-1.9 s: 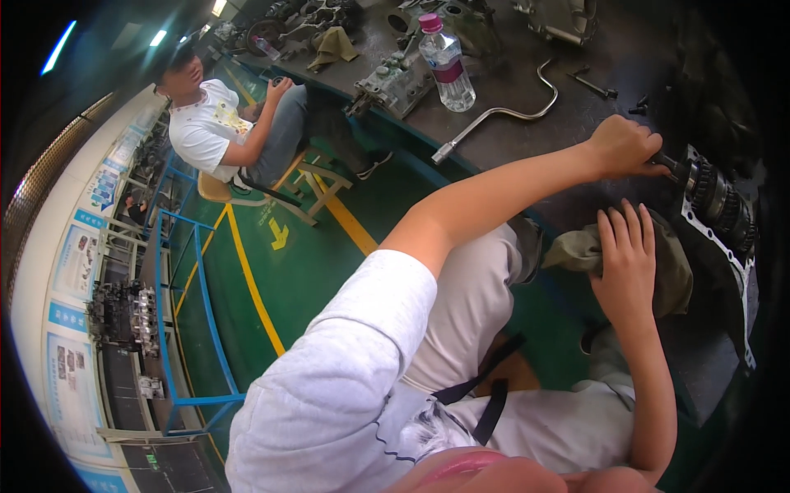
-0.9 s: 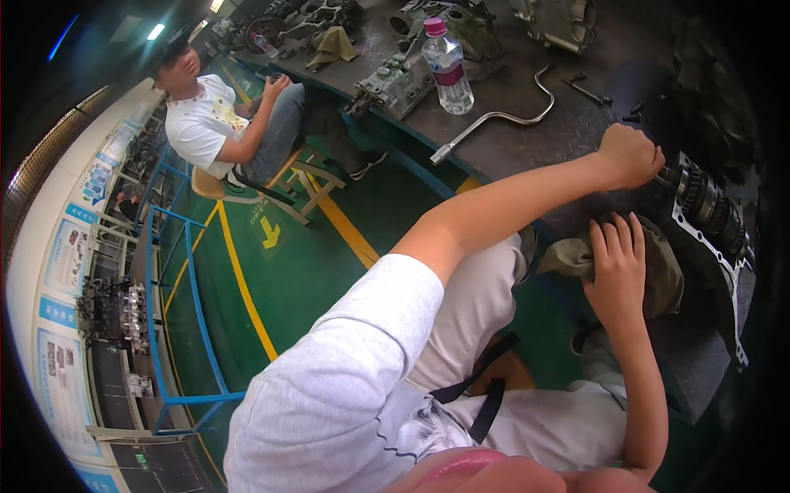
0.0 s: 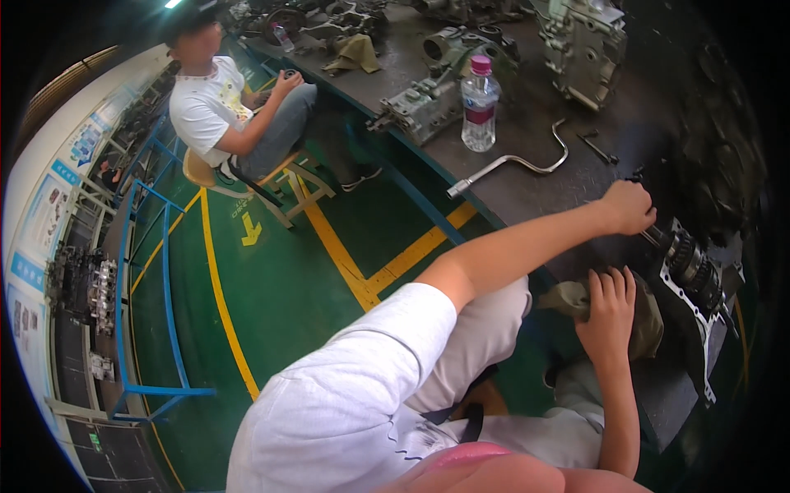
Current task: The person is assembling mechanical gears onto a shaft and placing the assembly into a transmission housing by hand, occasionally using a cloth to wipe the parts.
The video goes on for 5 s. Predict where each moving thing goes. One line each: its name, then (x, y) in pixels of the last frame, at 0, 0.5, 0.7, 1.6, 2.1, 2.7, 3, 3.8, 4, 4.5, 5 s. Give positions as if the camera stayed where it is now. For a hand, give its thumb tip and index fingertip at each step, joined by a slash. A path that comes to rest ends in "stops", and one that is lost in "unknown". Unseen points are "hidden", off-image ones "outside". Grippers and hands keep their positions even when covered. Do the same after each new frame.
olive green cloth: (636, 313) (636, 313) (636, 313) (636, 313) (636, 313) (636, 313) (636, 313) (598, 302) (623, 311) (727, 287) (713, 297)
steel shaft with gears: (688, 263) (690, 258) (689, 258) (687, 258) (686, 255) (689, 260) (686, 260) (688, 260) (690, 261) (684, 264) (661, 235)
left hand: (653, 212)/(636, 214) (651, 209)/(629, 215) (650, 215)/(629, 217) (621, 192)/(609, 191) (615, 192)/(606, 193) (623, 203)/(608, 201) (616, 201)/(606, 217) (623, 200)/(620, 214) (623, 200)/(621, 184) (623, 225)/(633, 201) (615, 210)/(631, 191)
right hand: (588, 309)/(597, 272) (600, 305)/(605, 269) (595, 305)/(600, 268) (598, 305)/(615, 261) (599, 302)/(616, 262) (600, 309)/(615, 265) (601, 310)/(613, 265) (608, 308)/(612, 272) (629, 319)/(635, 278) (742, 274)/(761, 259) (679, 246)/(704, 243)

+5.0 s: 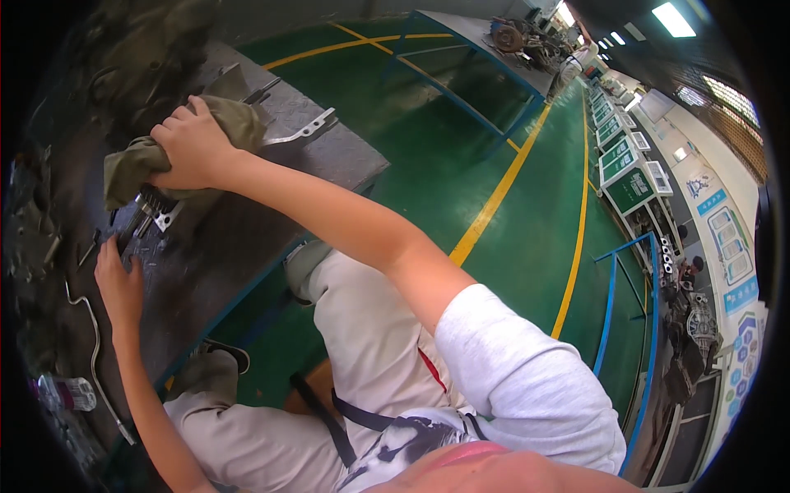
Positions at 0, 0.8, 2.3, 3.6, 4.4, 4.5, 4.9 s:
olive green cloth: (204, 138) (196, 153) (180, 161) (233, 246) (252, 235) stops
steel shaft with gears: (154, 197) (163, 183) (157, 206) (166, 176) (190, 148) (190, 146) (172, 172)
left hand: (126, 261)/(110, 237) (139, 247)/(122, 232) (106, 250)/(99, 240) (117, 232)/(111, 219) (207, 159)/(173, 149) (209, 157)/(173, 152) (144, 159)/(126, 153)
right hand: (152, 189)/(161, 143) (144, 157)/(162, 131) (162, 174)/(158, 138) (234, 247)/(207, 225) (237, 372)/(206, 369) (261, 378)/(252, 374) (296, 382)/(288, 381)

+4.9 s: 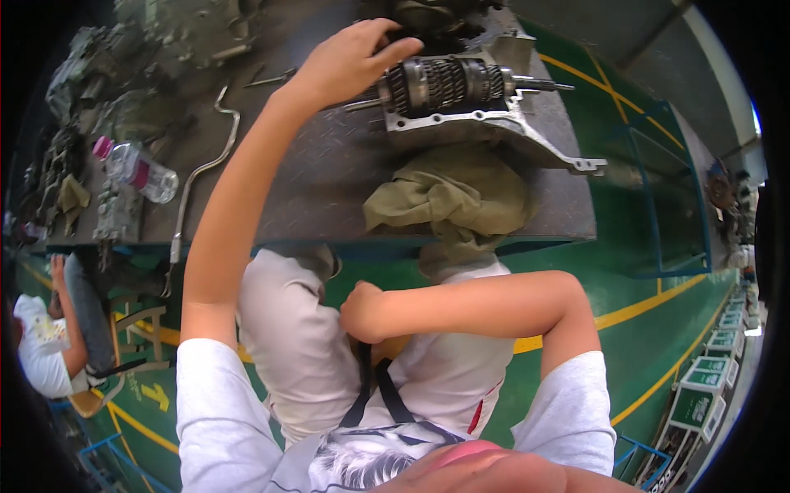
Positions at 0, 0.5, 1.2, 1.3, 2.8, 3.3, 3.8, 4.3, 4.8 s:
left hand: (415, 51)/(392, 30) (334, 93)/(303, 118) (347, 107)/(331, 106) (352, 109)/(336, 108) (352, 105)/(341, 89) (329, 113)/(325, 95) (348, 131)/(350, 117) (380, 120)/(375, 122) (379, 112)/(380, 129)
right hand: (375, 333)/(368, 325) (351, 353)/(344, 347) (367, 370)/(367, 362) (364, 368)/(366, 361) (388, 364)/(375, 356) (392, 354)/(390, 347) (389, 355)/(390, 345) (383, 356)/(380, 344) (383, 359)/(383, 343)

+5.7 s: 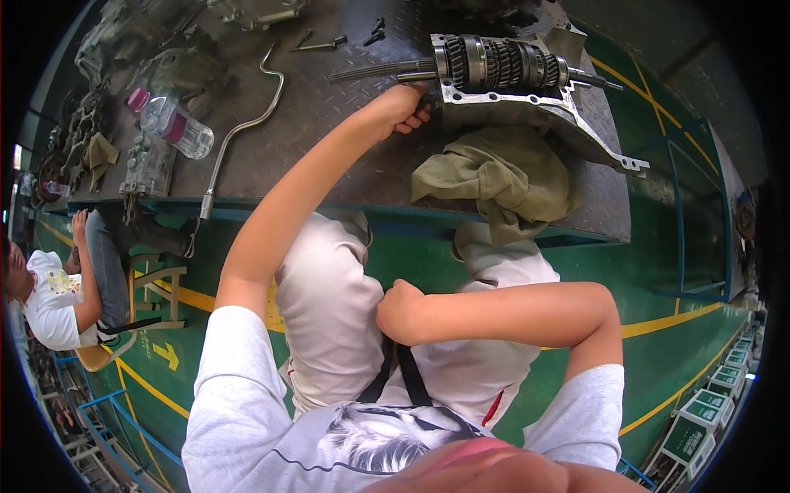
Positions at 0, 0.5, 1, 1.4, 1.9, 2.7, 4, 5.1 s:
steel shaft with gears: (492, 64) (492, 64) (492, 64) (492, 64) (492, 64) (484, 57) (476, 63) (453, 63)
left hand: (426, 82)/(426, 107) (431, 87)/(426, 97) (430, 85)/(423, 109) (431, 84)/(427, 107) (432, 86)/(429, 103) (435, 124)/(404, 140) (417, 104)/(402, 132) (419, 110)/(406, 129)
right hand: (408, 330)/(406, 324) (406, 335)/(408, 322) (407, 336)/(408, 321) (406, 336)/(407, 319) (407, 336)/(408, 319) (480, 76)/(459, 36) (500, 81)/(475, 31) (500, 45)/outside

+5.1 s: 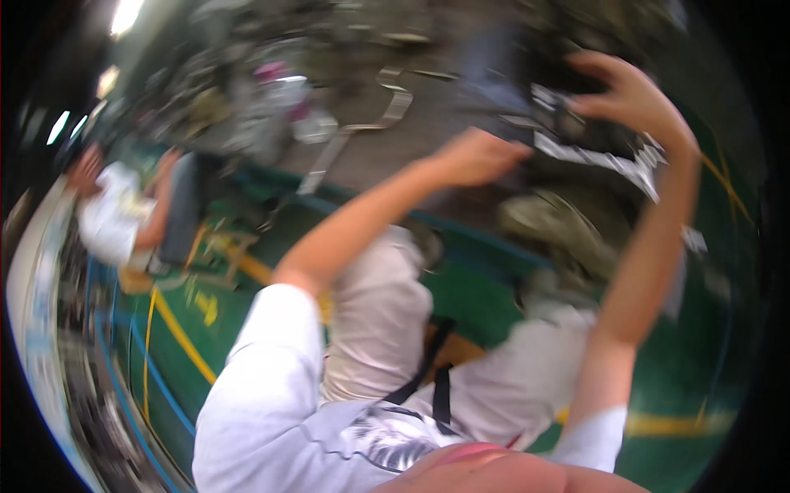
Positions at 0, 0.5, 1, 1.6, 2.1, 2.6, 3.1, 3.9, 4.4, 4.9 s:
steel shaft with gears: (574, 121) (608, 125) (601, 119) (598, 118) (597, 118) (599, 120) (603, 123) (599, 118) (590, 114) (588, 116)
left hand: (538, 156)/(523, 171) (544, 147)/(525, 148) (528, 123)/(517, 109) (525, 120)/(508, 107) (518, 119)/(505, 106) (518, 119)/(505, 108) (518, 119)/(506, 107) (517, 119)/(506, 106) (498, 98)/(490, 107) (492, 93)/(492, 114)
right hand: (615, 113)/(601, 58) (617, 114)/(619, 85) (600, 129)/(595, 91) (600, 142)/(587, 92) (600, 144)/(589, 93) (609, 147)/(595, 97) (626, 155)/(608, 95) (608, 145)/(596, 91) (588, 142)/(576, 90) (581, 141)/(574, 94)

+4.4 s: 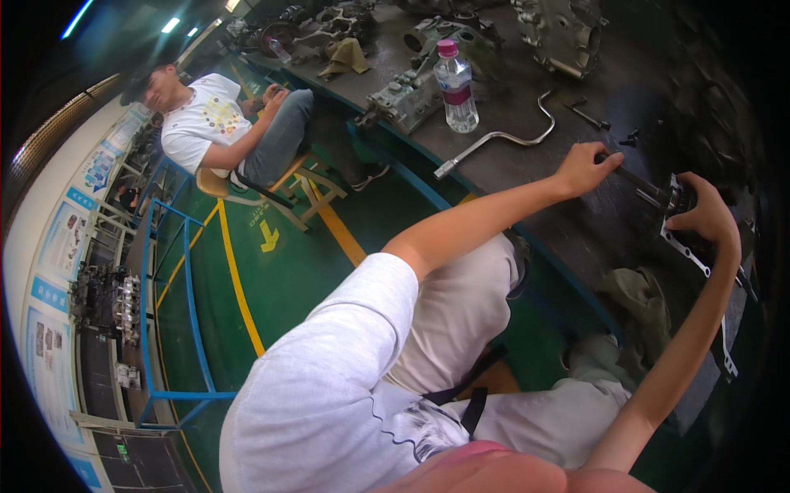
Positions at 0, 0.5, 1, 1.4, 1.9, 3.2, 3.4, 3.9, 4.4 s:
steel shaft with gears: (683, 202) (681, 203) (683, 204) (687, 205) (688, 207) stops
left hand: (619, 159)/(607, 163) (614, 151)/(606, 170) (614, 152)/(606, 170) (607, 148)/(602, 168) (597, 145)/(593, 152) (600, 151)/(597, 159) stops
right hand: (677, 229)/(681, 177) (673, 226)/(679, 181) (675, 226)/(680, 182) (685, 228)/(688, 177) (689, 227)/(692, 182) (695, 239)/(695, 191) (698, 248)/(697, 190) (698, 246)/(698, 192) (691, 238)/(695, 188)

